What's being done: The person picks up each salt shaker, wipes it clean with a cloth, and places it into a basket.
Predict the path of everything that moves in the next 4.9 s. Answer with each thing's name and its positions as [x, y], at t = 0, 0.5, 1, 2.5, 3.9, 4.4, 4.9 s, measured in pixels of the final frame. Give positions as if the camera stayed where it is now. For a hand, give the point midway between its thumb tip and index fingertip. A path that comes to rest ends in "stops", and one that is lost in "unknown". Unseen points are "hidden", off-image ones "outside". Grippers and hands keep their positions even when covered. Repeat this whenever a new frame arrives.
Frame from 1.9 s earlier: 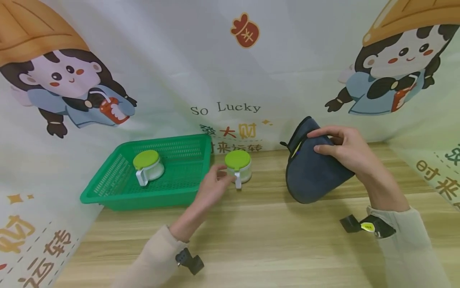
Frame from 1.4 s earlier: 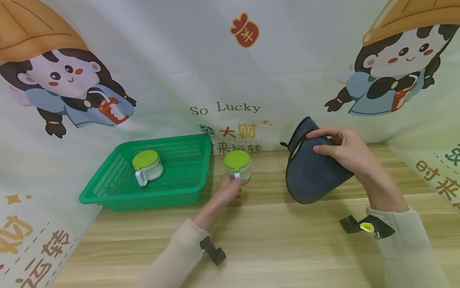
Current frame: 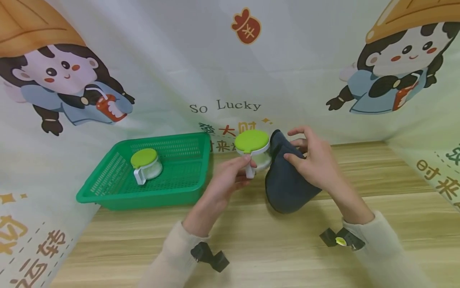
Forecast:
dark blue-gray cloth: [289, 178] [279, 186] [281, 196] [275, 195] [276, 192] [279, 194] [291, 203]
right hand: [276, 147] [258, 161] [256, 168] [257, 168] [259, 165] [261, 167] [263, 174]

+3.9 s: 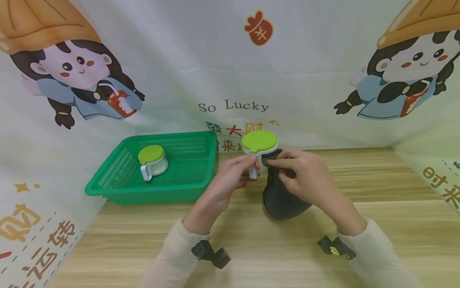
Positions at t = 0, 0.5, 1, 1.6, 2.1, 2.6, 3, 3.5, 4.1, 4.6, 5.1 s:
dark blue-gray cloth: [282, 193] [285, 195] [296, 205] [298, 205] [294, 200] [287, 190] [299, 204] [299, 203] [297, 202] [289, 193] [290, 196]
right hand: [266, 165] [267, 167] [269, 174] [270, 176] [270, 171] [270, 164] [272, 174] [273, 172] [273, 171] [273, 164] [272, 166]

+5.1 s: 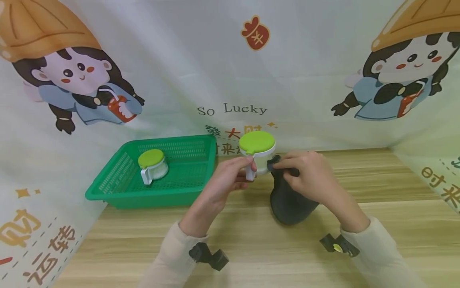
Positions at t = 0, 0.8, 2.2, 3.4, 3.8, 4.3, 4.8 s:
dark blue-gray cloth: [290, 198] [293, 204] [285, 185] [285, 189] [284, 190] [282, 193] [281, 196]
right hand: [271, 168] [271, 169] [274, 155] [276, 155] [276, 155] [275, 157] [273, 160]

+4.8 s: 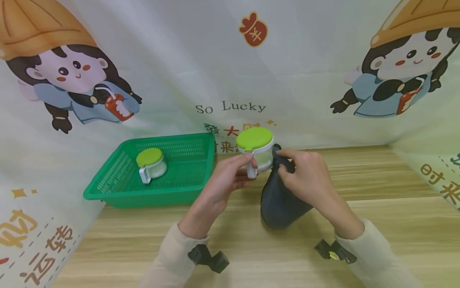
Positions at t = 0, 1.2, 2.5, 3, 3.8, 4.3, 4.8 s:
salt shaker with green lid and white handle: [256, 149] [257, 148] [262, 150] [272, 157] [286, 169] [287, 173] [294, 184]
dark blue-gray cloth: [280, 194] [279, 178] [289, 176] [296, 177] [303, 183] [311, 188] [308, 194]
left hand: [247, 160] [245, 160] [248, 164] [248, 169] [252, 175] [252, 176] [254, 181]
right hand: [271, 158] [270, 149] [277, 146] [279, 145] [280, 147] [283, 155] unknown

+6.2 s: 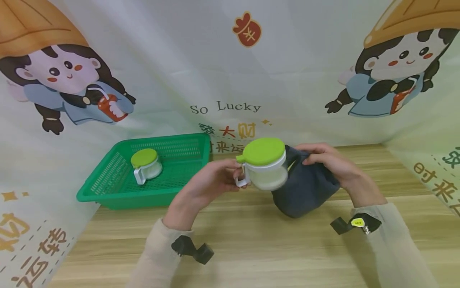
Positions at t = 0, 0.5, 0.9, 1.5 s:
salt shaker with green lid and white handle: [265, 163] [199, 146] [173, 153] [178, 160]
left hand: [231, 168] [190, 155] [172, 156] [175, 162]
right hand: [285, 156] [288, 157] [292, 154] [295, 152]

